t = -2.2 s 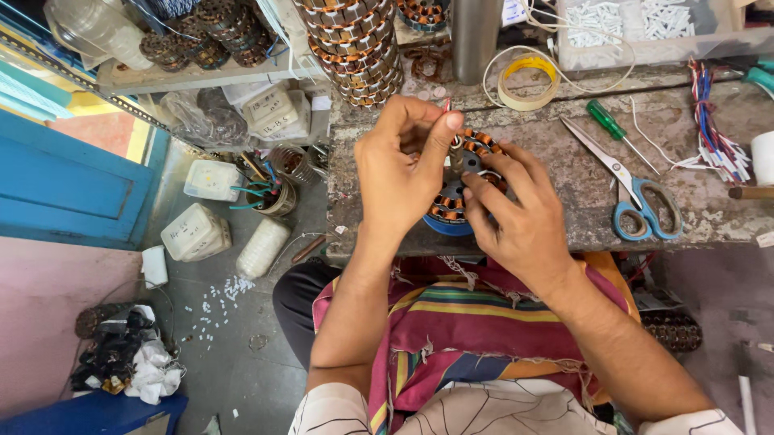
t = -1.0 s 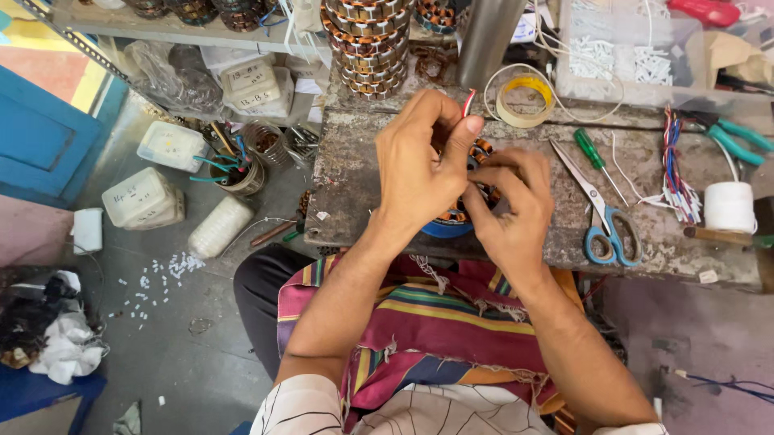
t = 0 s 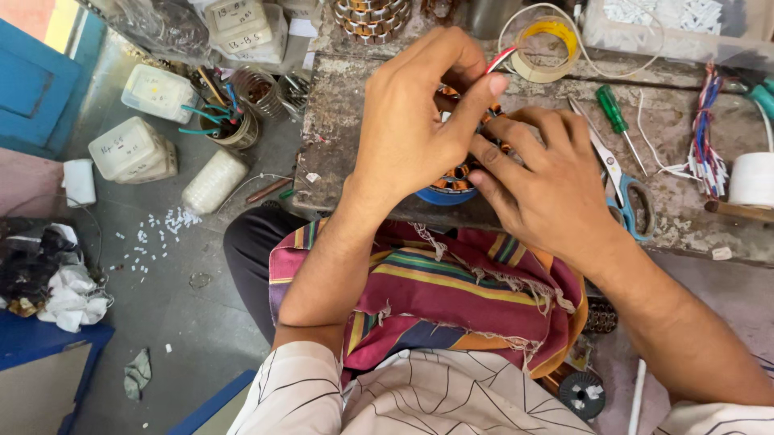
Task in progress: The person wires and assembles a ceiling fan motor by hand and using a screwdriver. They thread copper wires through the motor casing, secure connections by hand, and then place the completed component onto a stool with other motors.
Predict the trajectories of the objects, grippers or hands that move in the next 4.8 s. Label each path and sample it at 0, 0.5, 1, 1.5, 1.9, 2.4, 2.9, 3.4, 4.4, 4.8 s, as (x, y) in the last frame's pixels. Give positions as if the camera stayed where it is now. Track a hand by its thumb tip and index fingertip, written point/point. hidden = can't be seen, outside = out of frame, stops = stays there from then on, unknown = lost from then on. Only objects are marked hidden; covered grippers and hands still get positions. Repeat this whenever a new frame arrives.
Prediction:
copper-wound fan stator with lead wires: (466, 143) (466, 150) (475, 149) (473, 146) (476, 147) (485, 153) (481, 157) (486, 154) (476, 145) (469, 154)
left hand: (498, 79)/(472, 76) (499, 75)/(480, 79) (499, 61)/(477, 68) (496, 58)/(476, 61) (506, 72)/(488, 73) (520, 104)/(518, 88) (509, 103)/(505, 99) (519, 100)/(505, 103) (526, 109)/(524, 103) (520, 98)/(515, 101)
right hand: (475, 182)/(475, 145) (472, 157)/(478, 135) (474, 153)/(485, 136) (471, 189)/(485, 149) (479, 183)/(480, 149) (564, 115)/(581, 74) (644, 36)/(643, 34) (558, 113)/(547, 89) (534, 119)/(551, 109) (527, 120)/(549, 103)

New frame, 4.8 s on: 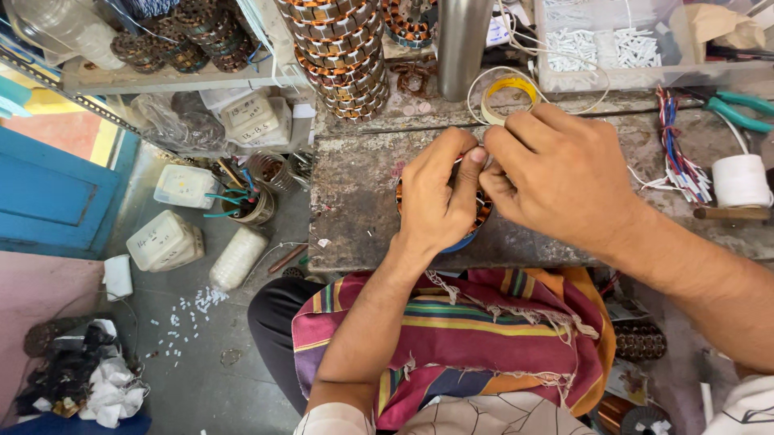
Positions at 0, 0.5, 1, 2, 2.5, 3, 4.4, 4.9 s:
copper-wound fan stator with lead wires: (445, 201) (440, 201) (442, 205) (447, 194) (453, 197) (450, 199) (273, 273) (343, 251)
left hand: (477, 149)/(474, 152) (480, 150)/(473, 155) (477, 158)/(472, 165) (474, 141)/(468, 150) (439, 162)/(441, 159) (432, 174)/(418, 165) (214, 276)/(236, 257) (265, 238)/(303, 235)
right hand: (489, 165)/(502, 150) (498, 162)/(502, 149) (582, 82)/(591, 67) (509, 137)/(519, 135) (592, 102)/(603, 103) (587, 139)/(578, 104) (291, 337)/(273, 323) (352, 294)/(352, 275)

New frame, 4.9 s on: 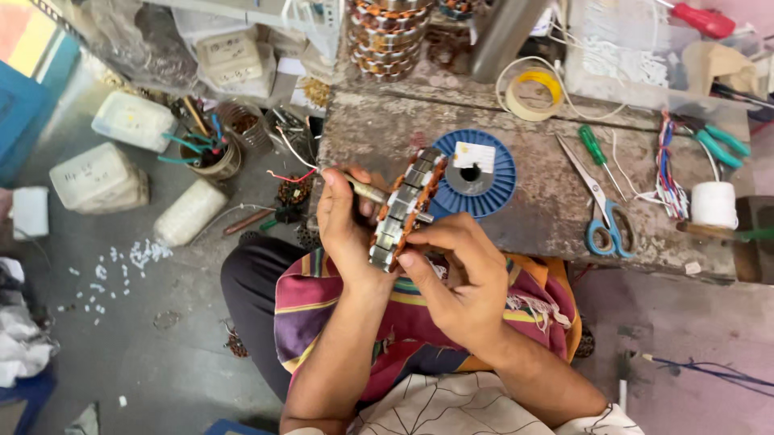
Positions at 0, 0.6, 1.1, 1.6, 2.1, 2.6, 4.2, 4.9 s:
copper-wound fan stator with lead wires: (408, 210) (563, 175) (572, 173) (551, 157) (574, 141) (582, 141) (594, 141) (575, 139)
green-handled screwdriver: (600, 160) (600, 160) (600, 160) (600, 160) (600, 160) (600, 160) (600, 160) (631, 151)
left hand: (324, 175)/(362, 183) (500, 118)/(516, 144) (520, 131)/(532, 132) (489, 136)/(488, 138) (529, 146)/(548, 116) (536, 144)/(563, 101) (551, 146)/(579, 102) (530, 166)/(562, 97)
right hand: (407, 257)/(415, 238) (563, 215)/(569, 211) (580, 209)/(601, 185) (540, 191)/(565, 182) (548, 175)/(566, 168) (560, 180)/(563, 150) (570, 180)/(579, 156) (646, 160)/(668, 145)

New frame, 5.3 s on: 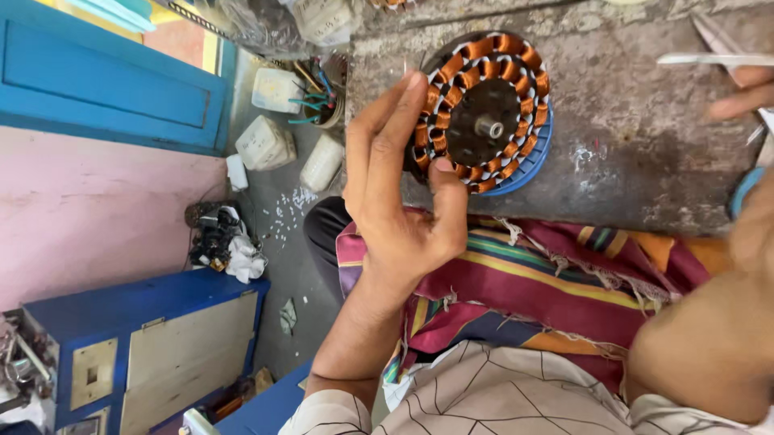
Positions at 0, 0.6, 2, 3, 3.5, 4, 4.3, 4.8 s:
copper-wound fan stator with lead wires: (480, 114) (501, 119) (500, 124) (499, 119) (512, 113) (497, 118) (505, 118) (494, 182)
green-handled screwdriver: (756, 60) (607, 152) (592, 223) (756, 44) stops
left hand: (433, 168)/(415, 93) (444, 176)/(423, 93) (452, 170)/(428, 99) (404, 161)/(400, 110) (371, 237)/(327, 200) (268, 374)/(225, 358) (258, 366)/(216, 342) (286, 326)/(276, 270)
right hand: (665, 134)/(695, 98) (550, 144)/(573, 145) (527, 191)/(564, 170) (469, 206)/(537, 101) (465, 188)/(512, 119) (464, 189)/(499, 134) (468, 191)/(506, 126) (441, 276)/(492, 204)

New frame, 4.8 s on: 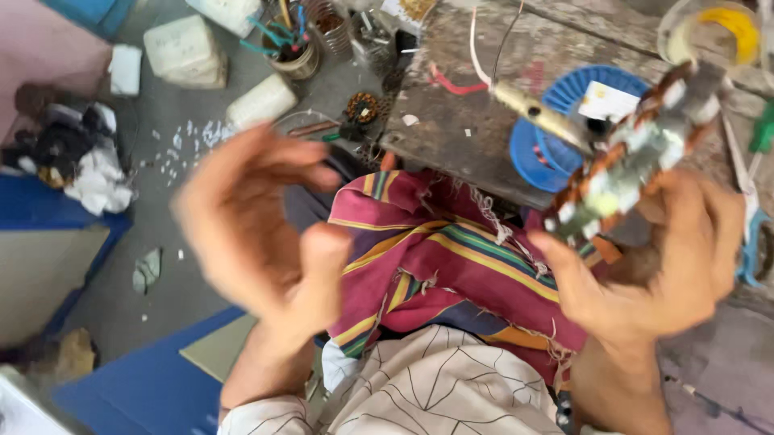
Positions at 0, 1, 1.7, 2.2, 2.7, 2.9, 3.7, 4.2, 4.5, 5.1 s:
copper-wound fan stator with lead wires: (635, 151) (291, 257) (312, 250) (312, 250) (312, 250) (312, 250) hidden hidden hidden hidden
copper-wound fan stator with lead wires: hidden (244, 222) (244, 222) (249, 222) (268, 232) (272, 227) (710, 136) (685, 154) (674, 156) (629, 145)
left hand: (325, 228)/(305, 164) (283, 255)/(285, 257) (276, 245)/(254, 250) (252, 226)/(249, 223) (267, 237)/(264, 241) (258, 239)/(253, 235) (671, 5)/outside (694, 99)/outside (691, 136)/outside (686, 107)/outside

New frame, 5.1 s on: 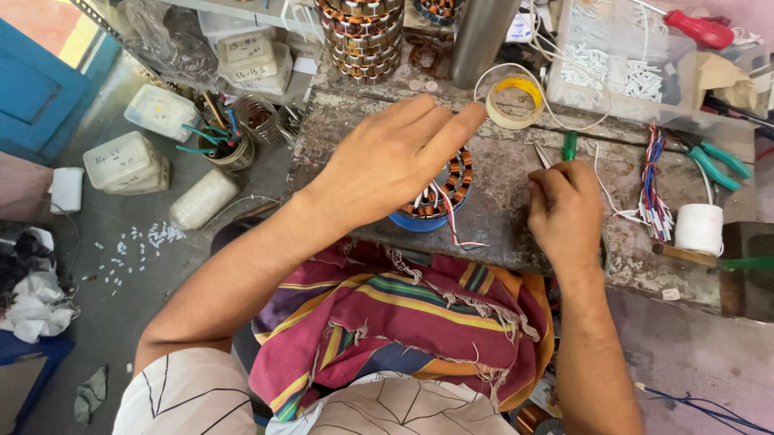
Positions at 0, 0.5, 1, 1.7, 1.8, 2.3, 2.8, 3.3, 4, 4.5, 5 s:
copper-wound fan stator with lead wires: (433, 181) (422, 181) (422, 181) (422, 181) (422, 181) (422, 181) (422, 181) (422, 181) (413, 182) (413, 173) (413, 171)
thin copper wire: hidden (534, 335) (461, 330) (421, 294) (408, 301) (428, 321) (461, 308) (449, 311) (488, 144) (498, 133) (428, 138)
left hand: (439, 154)/(479, 102) (482, 347)/(509, 316) (368, 305)/(366, 295) (304, 244)/(302, 250) (284, 241)/(282, 244) (406, 340)/(421, 317) (375, 301)/(378, 271) (408, 330)/(422, 309) (420, 238)/(398, 131) (422, 231)/(393, 138) (423, 233)/(392, 139)
right hand: (534, 184)/(534, 176) (538, 358)/(548, 337) (536, 366)/(535, 350) (513, 329)/(519, 323) (522, 329)/(526, 327) (433, 332)/(433, 319) (505, 320)/(511, 309) (472, 319)/(477, 308) (533, 171)/(540, 157) (521, 179)/(538, 162) (449, 141)/(441, 135)

